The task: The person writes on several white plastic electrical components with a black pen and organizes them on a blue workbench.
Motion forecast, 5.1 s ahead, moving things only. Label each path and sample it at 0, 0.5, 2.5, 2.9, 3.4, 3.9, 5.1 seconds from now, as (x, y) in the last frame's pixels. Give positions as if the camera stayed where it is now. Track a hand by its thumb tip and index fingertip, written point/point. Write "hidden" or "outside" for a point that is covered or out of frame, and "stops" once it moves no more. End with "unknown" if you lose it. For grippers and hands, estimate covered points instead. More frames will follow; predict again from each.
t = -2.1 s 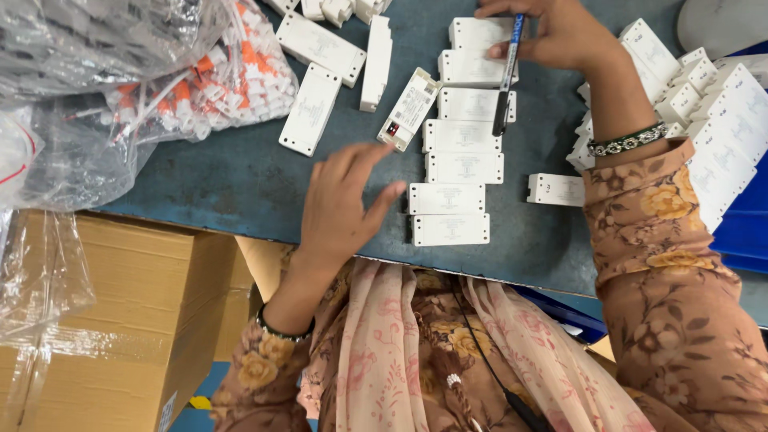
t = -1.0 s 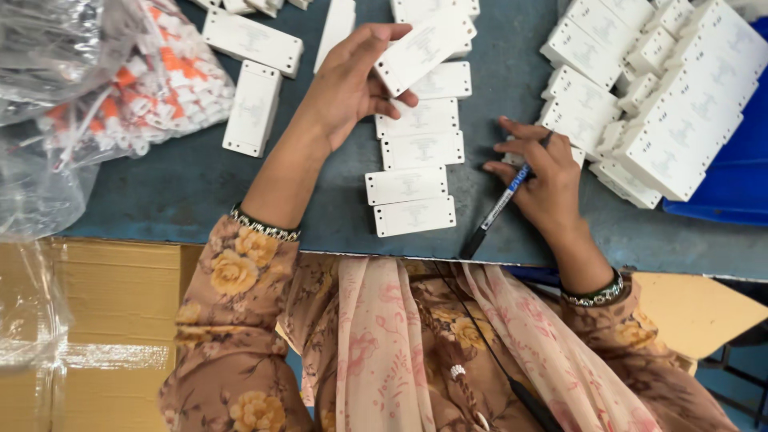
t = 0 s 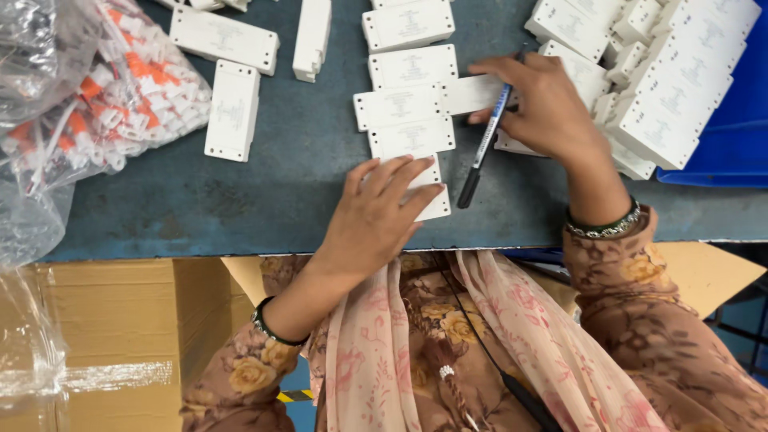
black marker pen: (490, 132) (545, 166) (426, 6) (578, 5) (477, 65) (482, 11) (562, 191)
white plastic component: (398, 107) (398, 107) (398, 107) (398, 107) (392, 122) (391, 150) (391, 150)
white plastic component: (413, 67) (413, 67) (413, 67) (413, 67) (401, 85) (410, 79) (393, 125)
white plastic component: (408, 25) (408, 25) (408, 25) (408, 25) (400, 54) (415, 46) (398, 105)
white plastic component: outside outside outside (429, 18) (412, 16) (429, 6) (407, 86)
white plastic component: (516, 142) (541, 124) hidden hidden hidden hidden hidden
left hand: (422, 224)/(440, 188) (423, 223)/(444, 189) (388, 226)/(399, 185) (345, 213)/(338, 126) (339, 85)/(347, 25) unknown
right hand: (477, 121)/(484, 66) (529, 147)/(529, 117) outside outside (474, 9)/outside outside (524, 149)/(501, 100)

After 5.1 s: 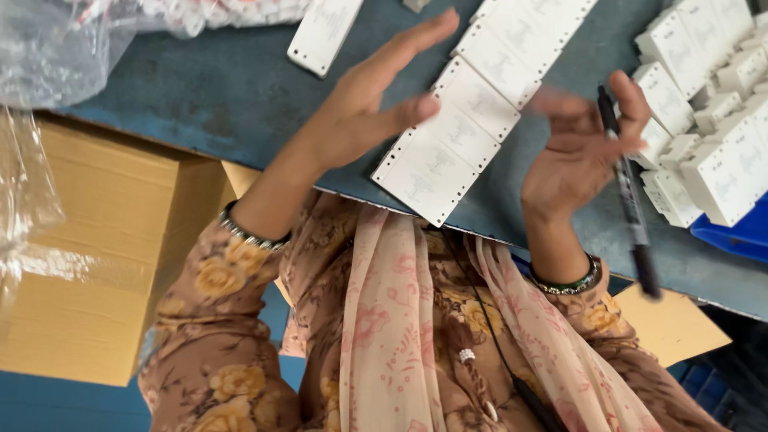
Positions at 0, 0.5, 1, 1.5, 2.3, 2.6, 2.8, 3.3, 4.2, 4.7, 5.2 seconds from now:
black marker pen: (628, 192) (505, 231) (504, 245) (500, 241) (505, 242) (505, 241) (507, 241) (511, 239) (514, 238) (511, 233) (514, 226)
white plastic component: (414, 192) (409, 194) (407, 183) (404, 179) (406, 178) (406, 176) (406, 177) (407, 177) (406, 177) (406, 181) (408, 183)
left hand: (429, 113)/(440, 29) (392, 199)/(382, 170) (393, 191)/(387, 171) (394, 190)/(389, 172) (391, 187)/(391, 171) (391, 187)/(391, 170) (392, 188)/(391, 169) (392, 186)/(391, 170) (387, 184)/(390, 170) (387, 185)/(390, 170) (392, 191)/(391, 166)
right hand: (611, 141)/(599, 88) (445, 180)/(447, 181) (418, 196)/(435, 204) (416, 195)/(435, 201) (418, 196)/(436, 200) (418, 193)/(437, 197) (420, 194)/(438, 197) (421, 192)/(441, 196) (422, 187)/(442, 197) (424, 184)/(442, 193) (430, 182)/(447, 190)

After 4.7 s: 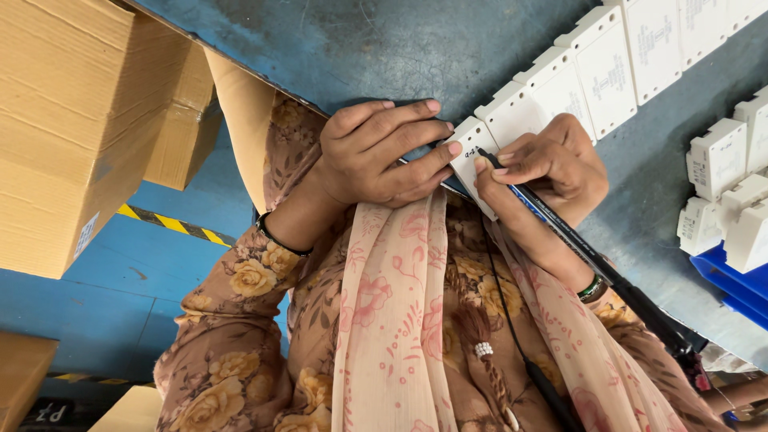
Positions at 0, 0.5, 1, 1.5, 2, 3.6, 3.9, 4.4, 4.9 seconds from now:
black marker pen: (582, 250) (589, 244) (590, 238) (590, 240) (594, 238) (605, 236) (621, 230) (609, 236) (616, 235)
white plastic component: (473, 162) (476, 167) (475, 181) (477, 186) hidden hidden (480, 186) stops
left hand: (441, 159)/(456, 144) (446, 168)/(459, 139) (479, 195)/(475, 109) (476, 193)/(475, 112) unknown
right hand: (483, 165)/(505, 182) (491, 164)/(513, 181) (493, 149)/(518, 170) (494, 151)/(519, 171) (496, 148)/(520, 170) (507, 147)/(530, 165) (517, 142)/(542, 157) (509, 150)/(533, 162) (512, 148)/(539, 161)

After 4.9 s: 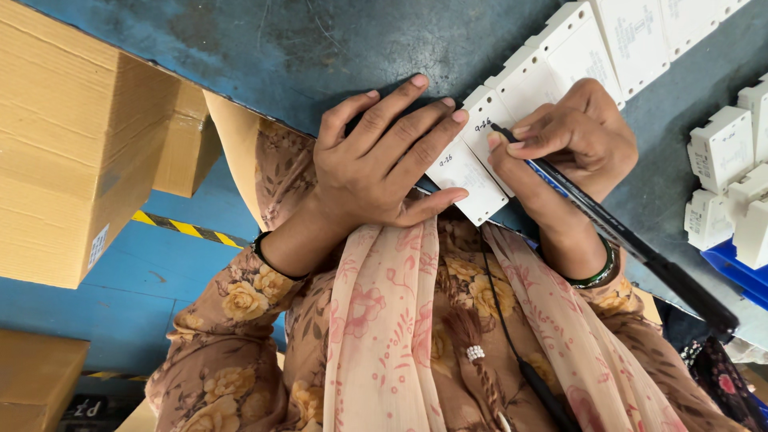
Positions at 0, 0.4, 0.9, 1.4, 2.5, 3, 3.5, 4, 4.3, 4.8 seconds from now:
black marker pen: (612, 226) (652, 194) (615, 206) (617, 207) (624, 206) (627, 212) (625, 203) (637, 205) (683, 166) (647, 183)
white plastic component: (466, 182) (460, 183) (452, 184) (452, 184) (456, 183) (457, 182) (456, 182) (457, 181) (463, 201) (456, 190)
white plastic component: (493, 136) (503, 150) (492, 150) (492, 150) (499, 149) (500, 148) (499, 148) (503, 147) (498, 149) (489, 133)
white plastic component: (528, 86) (525, 95) (513, 99) (511, 98) (514, 98) (513, 98) (511, 101) (512, 101) (521, 122) (508, 126)
white plastic component: (578, 54) (578, 54) (578, 54) (578, 54) (578, 54) (578, 54) (578, 54) (578, 54) (567, 62) (559, 49)
left hand: (464, 188)/(459, 107) (491, 200)/(486, 83) (485, 196)/(486, 86) (486, 197)/(485, 88) (488, 198)/(487, 87) (490, 197)/(488, 87) (489, 197)/(486, 90) (491, 196)/(487, 85) (519, 180)/(518, 46) (509, 167)/(512, 54)
right hand: (501, 139)/(529, 151) (531, 111)/(559, 128) (504, 121)/(531, 134) (505, 122)/(531, 134) (512, 118)/(538, 132) (513, 115)/(540, 132) (516, 114)/(543, 128) (524, 118)/(552, 137) (565, 82)/(594, 93) (536, 97)/(563, 111)

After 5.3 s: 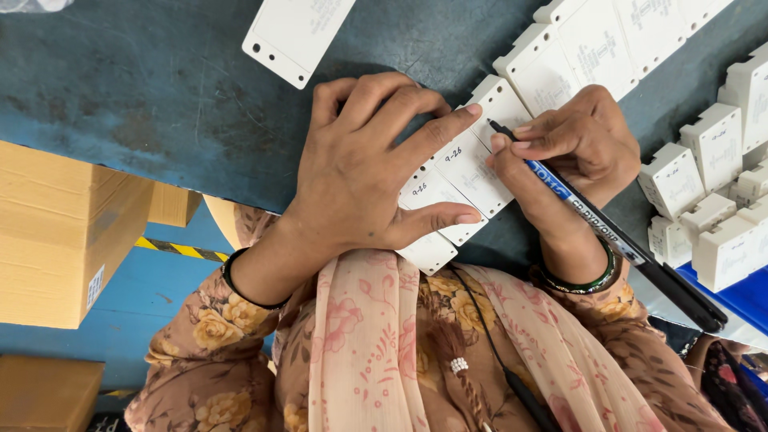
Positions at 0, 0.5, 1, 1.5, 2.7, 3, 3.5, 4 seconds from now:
black marker pen: (605, 223) (611, 222) (619, 223) (616, 222) (617, 218) (618, 217) (642, 193) (623, 184)
white plastic component: (424, 247) (424, 247) (424, 247) (424, 247) (424, 246) (424, 246) (399, 238) (399, 238)
white plastic component: (503, 116) (504, 116) (506, 114) (504, 115) (502, 117) (502, 116) (501, 141) (494, 140)
left hand: (472, 223)/(467, 112) (473, 222)/(470, 110) (476, 223)/(470, 111) (477, 224)/(471, 112) (476, 222)/(471, 113) (476, 223)/(470, 112) (503, 195)/(503, 71) (494, 183)/(500, 63)
right hand: (500, 139)/(526, 151) (501, 136)/(530, 150) (508, 132)/(535, 149) (507, 131)/(535, 149) (514, 126)/(540, 143) (518, 124)/(542, 144) (542, 95)/(568, 114) (525, 93)/(549, 111)

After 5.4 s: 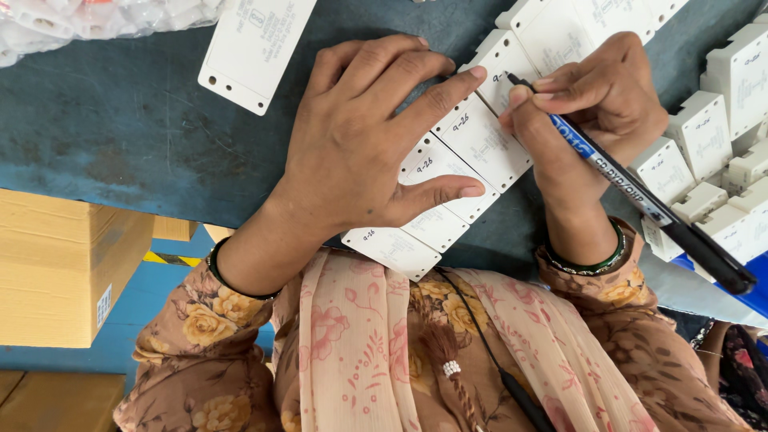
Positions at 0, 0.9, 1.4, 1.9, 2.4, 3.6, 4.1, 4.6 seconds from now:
black marker pen: (628, 180) (626, 178) (631, 182) (691, 94) (670, 112) (676, 115) (672, 113) (670, 119)
white plastic component: hidden hidden (450, 174) (468, 191) (475, 181) stops
white plastic component: hidden hidden (484, 143) (494, 139) (503, 116) (510, 117) stops
white plastic component: hidden hidden (505, 73) (526, 80) (519, 90) stops
white plastic component: (551, 38) (551, 38) (551, 38) outside (542, 18) (540, 24) (540, 22) (536, 26)
right hand: (521, 88)/(547, 109) (524, 79)/(548, 102) (528, 79)/(551, 110) (570, 21)/(600, 32) (545, 30)/(572, 47) (555, 36)/(581, 52) (555, 30)/(579, 50) (547, 29)/(571, 51)

